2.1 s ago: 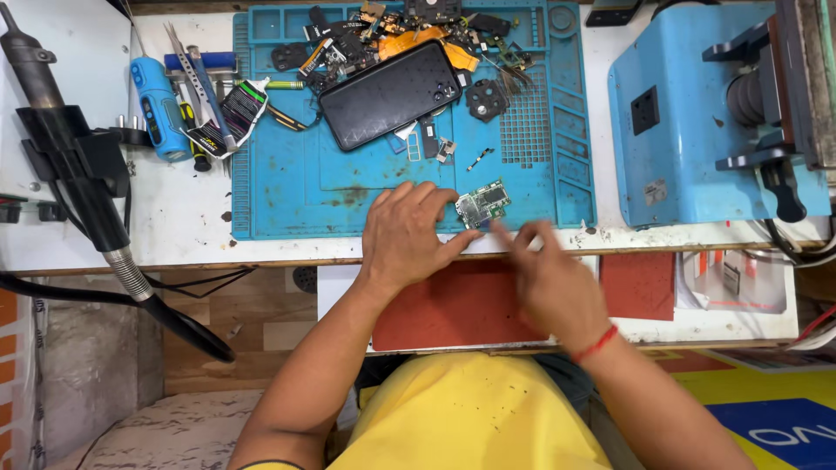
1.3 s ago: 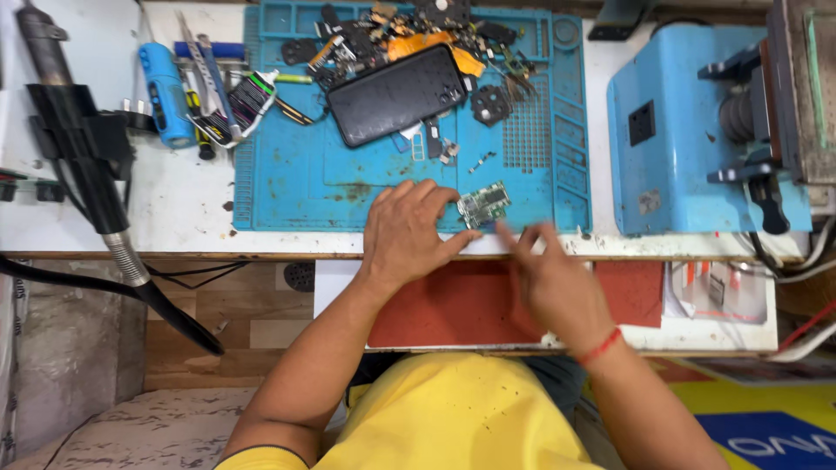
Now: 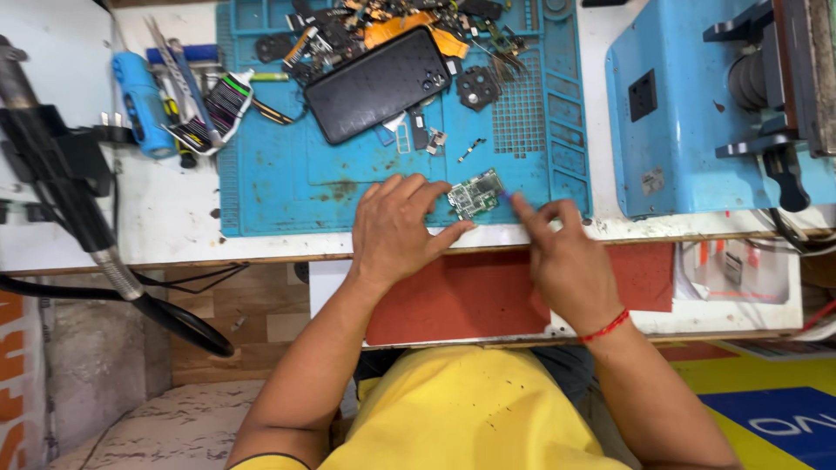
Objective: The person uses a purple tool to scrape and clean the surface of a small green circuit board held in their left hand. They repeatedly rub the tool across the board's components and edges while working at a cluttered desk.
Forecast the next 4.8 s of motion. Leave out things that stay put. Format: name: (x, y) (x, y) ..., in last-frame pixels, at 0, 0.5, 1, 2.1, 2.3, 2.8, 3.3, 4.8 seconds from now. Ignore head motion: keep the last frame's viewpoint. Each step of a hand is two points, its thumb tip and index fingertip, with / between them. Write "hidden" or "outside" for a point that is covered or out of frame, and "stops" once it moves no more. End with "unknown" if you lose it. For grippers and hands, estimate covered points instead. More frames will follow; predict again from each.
small green circuit board: (475, 195) (469, 198) (476, 197) (479, 201) (479, 204) (479, 202) (486, 212) (483, 208)
purple cleaning brush: (500, 193) (497, 185) (479, 217) (500, 207) (509, 195) (499, 192) (504, 217) (472, 230)
left hand: (471, 227)/(447, 193) (466, 230)/(438, 201) (467, 233)/(445, 195) (474, 232)/(453, 199) (473, 234)/(453, 201) (470, 232)/(454, 202) (468, 239)/(462, 201) (469, 237)/(457, 208)
right hand: (532, 259)/(508, 215) (531, 248)/(499, 204) (518, 250)/(491, 212) (530, 252)/(507, 214) (527, 252)/(509, 214) (524, 244)/(501, 202) (531, 262)/(510, 221) (530, 269)/(498, 227)

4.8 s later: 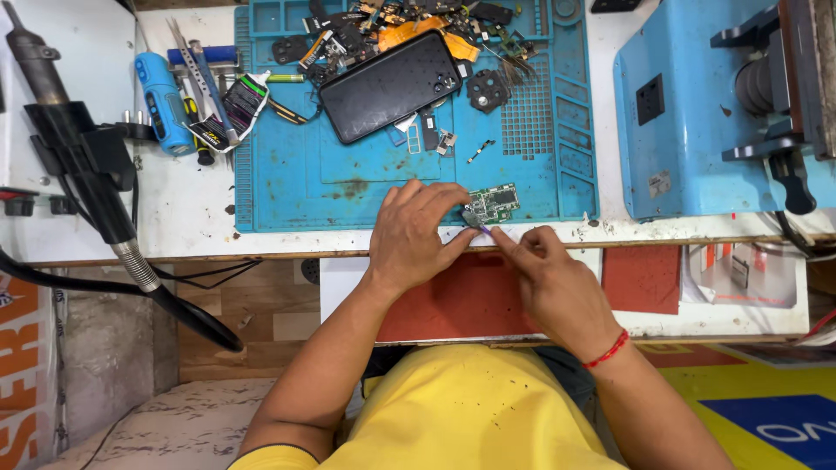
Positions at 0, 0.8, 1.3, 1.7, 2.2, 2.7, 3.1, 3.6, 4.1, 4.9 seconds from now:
purple cleaning brush: (479, 226) (511, 207) (521, 193) (494, 217) (505, 214) (504, 189) (507, 204) (511, 203) (515, 191) (503, 222)
left hand: (477, 232)/(465, 203) (475, 231)/(465, 200) (476, 232)/(464, 201) (473, 232)/(465, 199) (475, 231)/(465, 200) (477, 227)/(465, 194) (496, 228)/(476, 178) (489, 228)/(472, 185) (488, 232)/(474, 179) (490, 229)/(476, 174)
right hand: (536, 265)/(505, 223) (544, 255)/(516, 212) (545, 257)/(518, 213) (536, 258)/(506, 214) (539, 256)/(511, 217) (534, 250)/(504, 211) (541, 242)/(526, 204) (539, 258)/(513, 215) (537, 239)/(520, 202) (541, 255)/(519, 214)

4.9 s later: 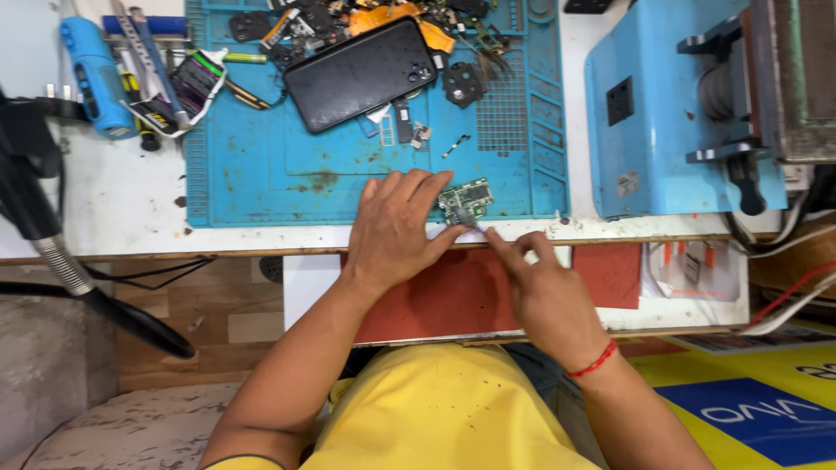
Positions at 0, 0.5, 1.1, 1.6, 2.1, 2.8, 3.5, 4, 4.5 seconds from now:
purple cleaning brush: (474, 225) (468, 216) (482, 187) (482, 188) (485, 181) (481, 200) (472, 202) (482, 190) (457, 219)
left hand: (462, 232)/(449, 175) (455, 232)/(446, 174) (455, 229)/(446, 186) (454, 228)/(438, 180) (455, 225)/(438, 175) (448, 235)/(433, 196) stops
right hand: (512, 258)/(490, 216) (501, 253)/(482, 215) (502, 248)/(485, 205) (504, 250)/(481, 209) (509, 239)/(490, 196) (504, 253)/(482, 210) (507, 251)/(471, 211) (505, 249)/(487, 209) (497, 259)/(473, 217)

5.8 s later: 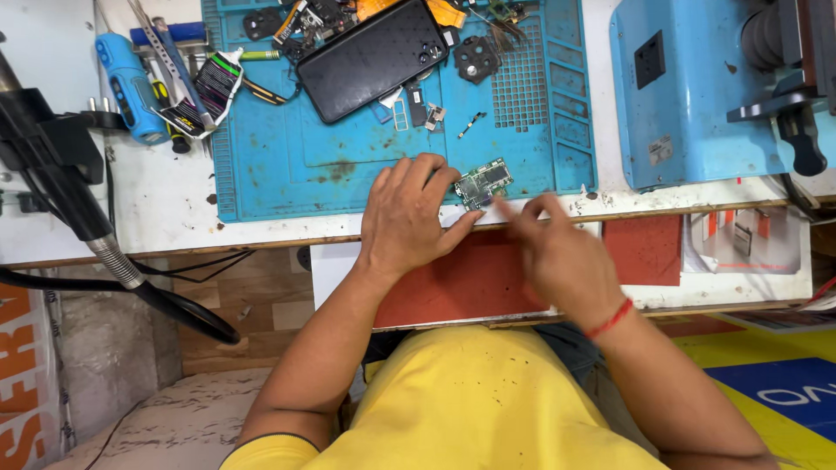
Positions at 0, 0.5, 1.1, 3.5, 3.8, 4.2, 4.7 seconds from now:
purple cleaning brush: (486, 198) (493, 192) (479, 203) (493, 174) (494, 177) (488, 173) (509, 182)
right hand: (528, 236)/(495, 197) (528, 252)/(502, 214) (533, 246)/(500, 197) (521, 214)/(505, 178) (525, 218)/(505, 178) (518, 216)/(498, 177) (544, 232)/(515, 187)

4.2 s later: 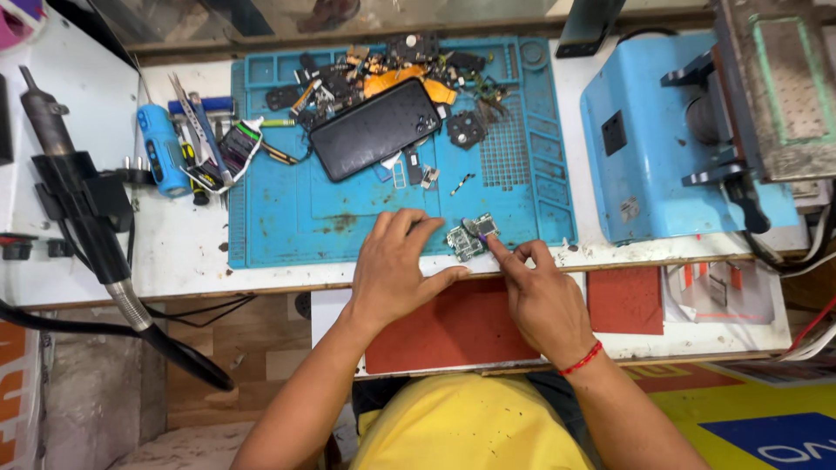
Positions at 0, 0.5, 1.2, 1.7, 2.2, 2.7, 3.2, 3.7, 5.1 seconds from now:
purple cleaning brush: (479, 234) (499, 243) (466, 261) (484, 258) (473, 259) (476, 257) (458, 259) (468, 252) (500, 234)
left hand: (464, 274)/(441, 228) (467, 270)/(448, 239) (468, 270)/(449, 238) (468, 271)/(455, 232) (467, 272)/(453, 232) (466, 268)/(449, 232) (460, 275)/(451, 231) (464, 267)/(454, 222) (466, 269)/(463, 221)
right hand: (508, 274)/(488, 238) (534, 289)/(504, 247) (516, 294)/(485, 260) (520, 287)/(497, 251) (525, 290)/(492, 251) (506, 289)/(485, 252) (507, 292)/(477, 255) (517, 291)/(487, 248) (534, 304)/(503, 257)

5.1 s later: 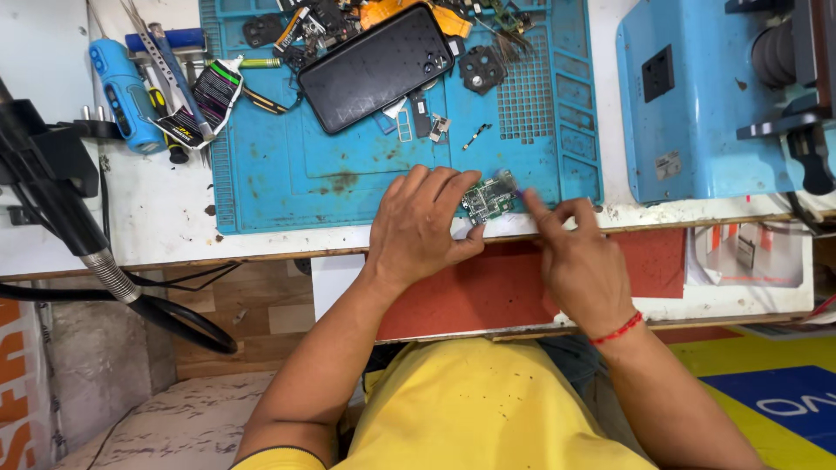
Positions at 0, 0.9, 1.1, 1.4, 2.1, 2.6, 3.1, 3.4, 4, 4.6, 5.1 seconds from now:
purple cleaning brush: (513, 187) (516, 220) (486, 221) (522, 193) (511, 205) (509, 183) (503, 179) (487, 213) (479, 214) (507, 171) (511, 180)
right hand: (546, 262)/(516, 212) (543, 260)/(522, 215) (533, 259)/(501, 212) (552, 258)/(525, 212) (547, 253)/(514, 208) (544, 246)/(512, 201) (535, 235)/(511, 196) (533, 241)/(507, 201) (531, 254)/(499, 215) (536, 231)/(507, 190) (536, 244)/(515, 197)

